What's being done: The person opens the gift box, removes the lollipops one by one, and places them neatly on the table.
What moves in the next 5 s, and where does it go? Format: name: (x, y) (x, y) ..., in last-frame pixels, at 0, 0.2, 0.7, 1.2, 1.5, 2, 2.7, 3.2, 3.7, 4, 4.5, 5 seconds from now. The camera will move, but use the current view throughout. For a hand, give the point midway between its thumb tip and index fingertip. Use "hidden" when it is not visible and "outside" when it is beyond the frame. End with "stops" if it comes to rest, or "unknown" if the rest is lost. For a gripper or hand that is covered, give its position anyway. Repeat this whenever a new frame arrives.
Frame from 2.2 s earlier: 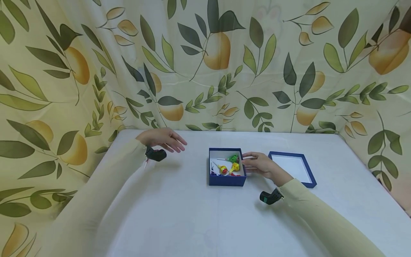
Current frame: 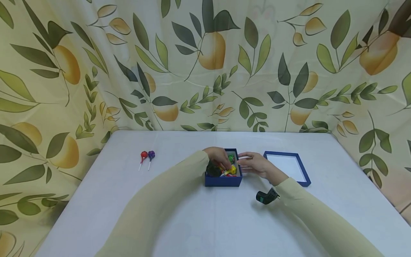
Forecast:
yellow lollipop: (232, 169) (232, 171) (233, 173) (230, 172) (229, 172) (233, 172) (233, 172) (233, 172) (233, 170) (232, 164) (229, 153) (222, 145)
left hand: (238, 167) (238, 169) (238, 171) (233, 172) (230, 172) (235, 174) (234, 174) (234, 173) (233, 171) (232, 167) (231, 159) (225, 152)

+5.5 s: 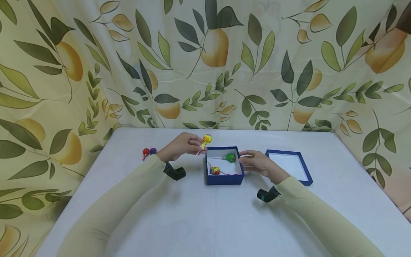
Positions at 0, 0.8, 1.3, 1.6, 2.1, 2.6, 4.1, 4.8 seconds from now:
yellow lollipop: (207, 138) (170, 138) (161, 146) (162, 150) stops
left hand: (211, 146) (176, 146) (168, 154) (168, 157) (170, 158) (169, 158) (166, 162) (173, 153)

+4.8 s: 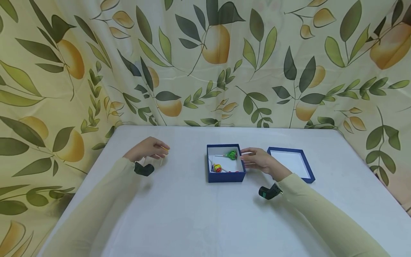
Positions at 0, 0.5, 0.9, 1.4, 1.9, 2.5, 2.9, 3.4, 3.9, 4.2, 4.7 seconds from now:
yellow and red lollipop: (218, 168) (218, 168) (218, 168) (218, 168) (218, 168) (219, 169) (220, 171) (225, 166) (224, 168) (225, 166) (222, 160)
left hand: (175, 151) (199, 146) (217, 143) (231, 149) (231, 156) (230, 165) (227, 166) (233, 161) (230, 165) (229, 167) (231, 156)

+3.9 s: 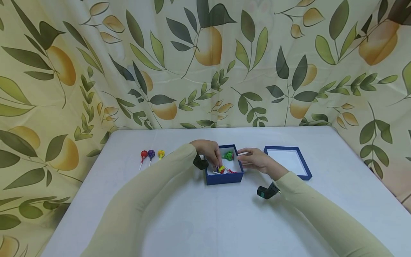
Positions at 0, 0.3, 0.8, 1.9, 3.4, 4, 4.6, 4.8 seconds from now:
purple lollipop: hidden hidden (224, 164) (230, 166) (197, 145) (154, 144) (131, 151) (130, 153)
yellow and red lollipop: (222, 169) (222, 167) (218, 161) hidden (222, 159) stops
left hand: (226, 165) (226, 168) (228, 157) (233, 159) (199, 151) (159, 152) (139, 157) (136, 159)

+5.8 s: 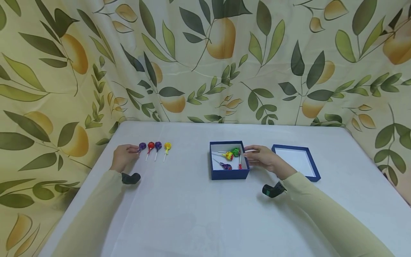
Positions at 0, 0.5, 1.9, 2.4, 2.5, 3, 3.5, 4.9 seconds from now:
left hand: (146, 152) (148, 151) (184, 150) (219, 149) (226, 150) (243, 153) (241, 161) (230, 168)

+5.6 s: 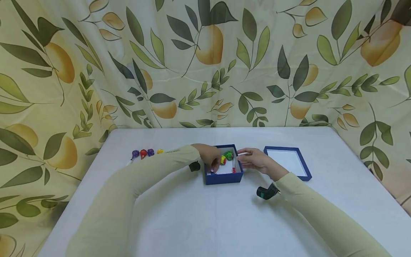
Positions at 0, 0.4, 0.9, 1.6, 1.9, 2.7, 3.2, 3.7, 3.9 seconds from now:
purple lollipop: (215, 171) (214, 171) (222, 172) (223, 159) (216, 153) (177, 147) (159, 158) (155, 168) (154, 170)
left hand: (220, 172) (221, 170) (226, 167) (223, 155) (216, 149) (176, 147) (158, 159) (154, 170) (154, 171)

